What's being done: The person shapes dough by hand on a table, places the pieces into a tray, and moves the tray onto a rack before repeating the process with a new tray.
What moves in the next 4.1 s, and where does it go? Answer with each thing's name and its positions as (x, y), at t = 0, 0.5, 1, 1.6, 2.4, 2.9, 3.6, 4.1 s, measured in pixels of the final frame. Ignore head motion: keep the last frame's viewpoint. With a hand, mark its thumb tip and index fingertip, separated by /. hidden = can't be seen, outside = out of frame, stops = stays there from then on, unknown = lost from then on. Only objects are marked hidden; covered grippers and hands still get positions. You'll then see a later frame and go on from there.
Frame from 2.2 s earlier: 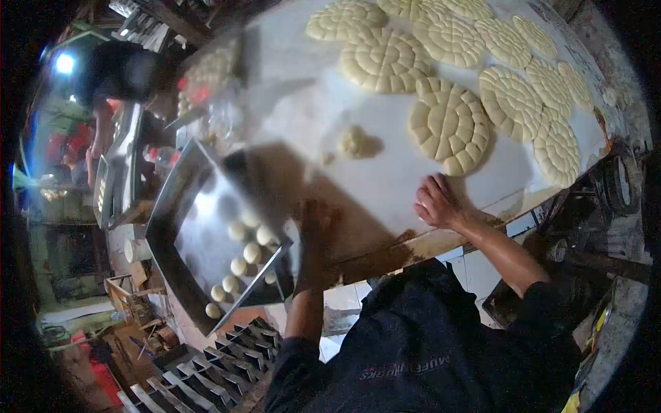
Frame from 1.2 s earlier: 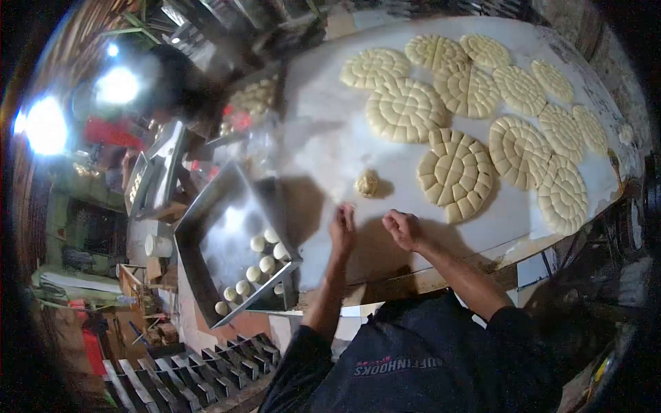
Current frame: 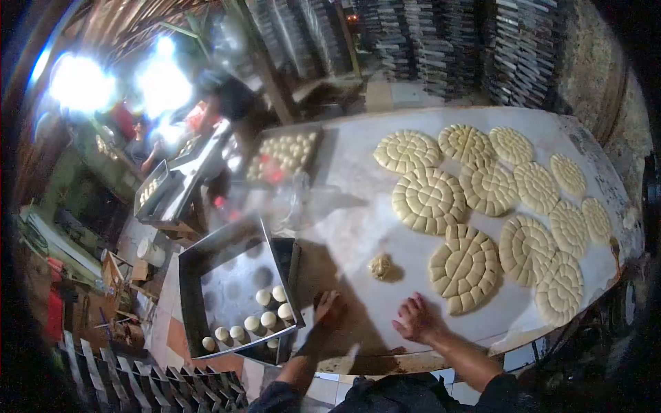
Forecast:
small dough ball: hidden hidden hidden (290, 325) (249, 309) stops
small dough ball: hidden hidden hidden hidden (456, 305) (451, 310) (392, 371) (463, 368)
left hand: (347, 307)/(345, 299) (351, 292)/(350, 284) (347, 283)/(348, 276) (240, 326)/(240, 309) (411, 327)/(414, 314) (448, 298)/(450, 303) (388, 367)/(391, 363) (465, 308)/(457, 302)
right hand: (396, 322)/(402, 314) (390, 307)/(394, 301) (386, 289)/(389, 288) (273, 326)/(272, 316) (448, 328)/(449, 322) (474, 300)/(466, 300) (395, 372)/(394, 361) (467, 360)/(461, 362)

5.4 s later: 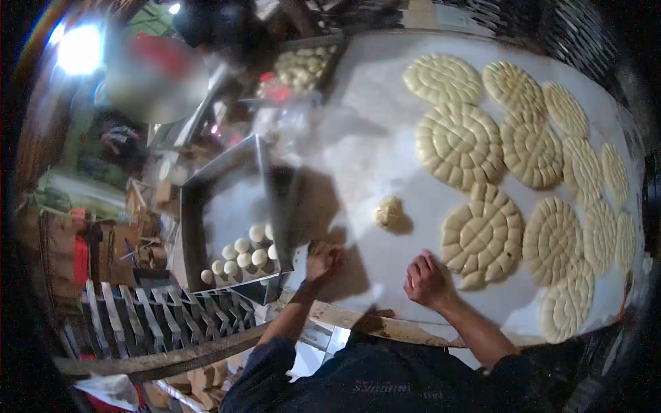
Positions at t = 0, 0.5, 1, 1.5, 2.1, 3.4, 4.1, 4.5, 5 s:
small dough ball: (326, 258) (332, 244) (329, 241) (254, 310) (205, 261) stops
small dough ball: (421, 279) (413, 282) (404, 284) (395, 287) (216, 255) stops
small dough ball: hidden hidden hidden hidden hidden (425, 307) (385, 300) (359, 294) (336, 275)
small dough ball: hidden hidden hidden hidden hidden (442, 300) (427, 307) (415, 306) (425, 284)
left hand: (343, 253)/(339, 245) (343, 241)/(344, 234) (337, 234)/(339, 230) (250, 314)/(263, 303) (198, 267)/(188, 249) (427, 306)/(426, 304) (350, 278)/(349, 266) (368, 283)/(370, 273) (346, 263)/(346, 250)
right hand: (407, 279)/(411, 271) (394, 260)/(397, 255) (394, 240)/(398, 238) (391, 276)/(392, 277) (219, 267)/(216, 261) (441, 311)/(440, 309) (421, 303)/(427, 302) (411, 312)/(413, 299) (421, 283)/(425, 276)

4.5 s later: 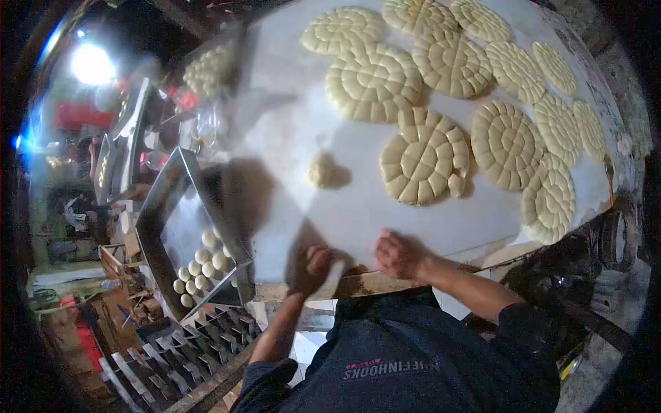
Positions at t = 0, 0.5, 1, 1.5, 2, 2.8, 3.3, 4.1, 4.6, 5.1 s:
small dough ball: (322, 260) (294, 250) (243, 237) (198, 223) stops
small dough ball: (388, 254) (387, 228) (392, 239) (206, 215) stops
small dough ball: hidden hidden hidden hidden hidden (354, 217) (289, 273) (322, 264) (296, 253) (253, 254)
small dough ball: hidden hidden hidden hidden hidden (369, 210) (325, 265) (368, 262) (375, 235) (363, 240)
left hand: (327, 246)/(326, 236) (299, 235)/(295, 223) (305, 294)/(313, 280) (202, 224)/(196, 207) (361, 237)/(357, 218) (348, 207)/(340, 204) (299, 273)/(290, 269) (325, 251)/(320, 240) (311, 242)/(308, 234) (298, 270)/(296, 257)
right hand: (385, 261)/(381, 247) (379, 227)/(381, 219) (372, 241)/(376, 238) (190, 227)/(189, 216) (424, 227)/(428, 225) (449, 225)/(453, 225) (317, 273)/(333, 266) (361, 265)/(365, 256) (365, 238)/(365, 231) (349, 240)/(352, 240)

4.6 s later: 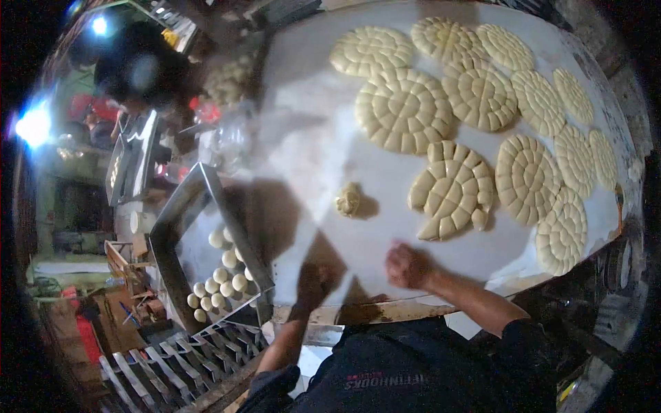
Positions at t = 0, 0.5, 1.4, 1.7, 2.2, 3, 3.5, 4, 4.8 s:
small dough ball: (318, 279) (274, 277) (202, 268) stops
small dough ball: (399, 265) (388, 271) (212, 260) stops
small dough ball: hidden hidden hidden (416, 189) (405, 183) (295, 277) (352, 271) (302, 291) (223, 315)
small dough ball: hidden hidden hidden (423, 198) (411, 193) (394, 264) (376, 277) (375, 273) (372, 264)
left hand: (334, 268)/(331, 260) (320, 296)/(319, 284) (296, 308)/(292, 291) (419, 185)/(417, 174) (413, 179)/(406, 176) (293, 275)/(299, 268) (369, 259)/(363, 250) (356, 258)/(353, 252) (222, 321)/(219, 309)
right hand: (389, 270)/(390, 262) (374, 271)/(377, 271) (366, 260)/(368, 257) (460, 260)/(466, 258) (468, 259)/(471, 258) (382, 273)/(397, 268) (372, 288)/(373, 269) (378, 276)/(382, 268) (347, 261)/(351, 266)

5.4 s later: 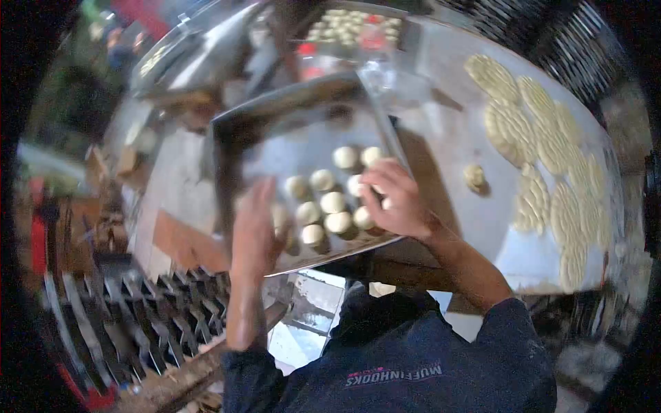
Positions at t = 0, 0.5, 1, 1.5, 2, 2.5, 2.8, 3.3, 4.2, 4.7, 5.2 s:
small dough ball: hidden (512, 216) (500, 226) (463, 265) (400, 245) (436, 241) (436, 243) (437, 246) (339, 135) stops
small dough ball: hidden (508, 216) (496, 220) (464, 249) (497, 263) (490, 251) (488, 248) (482, 242) (361, 133) stops
small dough ball: hidden hidden hidden hidden hidden hidden hidden hidden hidden (515, 206) (475, 212)
small dough ball: hidden hidden hidden hidden hidden hidden hidden hidden hidden (531, 218) (495, 225)
left hand: (284, 216)/(272, 176) (515, 232)/(508, 220) (508, 234)/(499, 226) (471, 265)/(469, 255) (422, 238)/(422, 224) (453, 238)/(448, 235) (465, 235)/(465, 223) (434, 241)/(433, 234) (459, 201)/(456, 160) (526, 204)/(515, 196) (488, 209)/(473, 201)
right hand: (366, 188)/(366, 179) (534, 256)/(535, 255) (538, 252)/(540, 253) (470, 259)/(475, 256) (505, 259)/(508, 257) (499, 250)/(502, 244) (484, 241)/(487, 235) (484, 231)/(485, 229) (466, 193)/(469, 189) (533, 255)/(534, 257) (533, 254)/(535, 257)

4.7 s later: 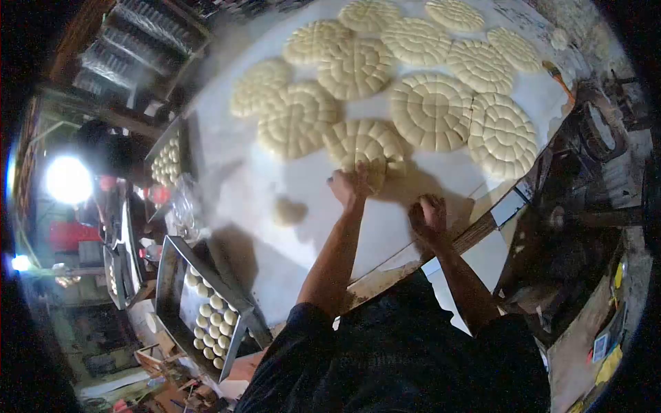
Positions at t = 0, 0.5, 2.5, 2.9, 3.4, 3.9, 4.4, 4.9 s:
small dough ball: (353, 178) (314, 229) (270, 265) (293, 313) (195, 303) (175, 319) hidden hidden
small dough ball: (370, 178) (329, 231) (317, 224) (334, 249) (170, 320) (177, 309) hidden hidden
torn dough piece: hidden hidden hidden hidden hidden hidden (348, 163) (318, 212)
left hand: (360, 165)/(345, 170) (312, 224)/(306, 222) (276, 259)/(271, 255) (297, 308)/(295, 294) (196, 303)/(186, 296) (298, 286)/(285, 261) (350, 141)/(339, 156) (314, 208)/(299, 208)
right hand: (416, 202)/(421, 202) (409, 206)/(415, 206) (315, 221)/(314, 217) (334, 238)/(338, 240) (180, 314)/(175, 306) (342, 229)/(345, 228) (417, 205)/(421, 204) (400, 215)/(405, 216)

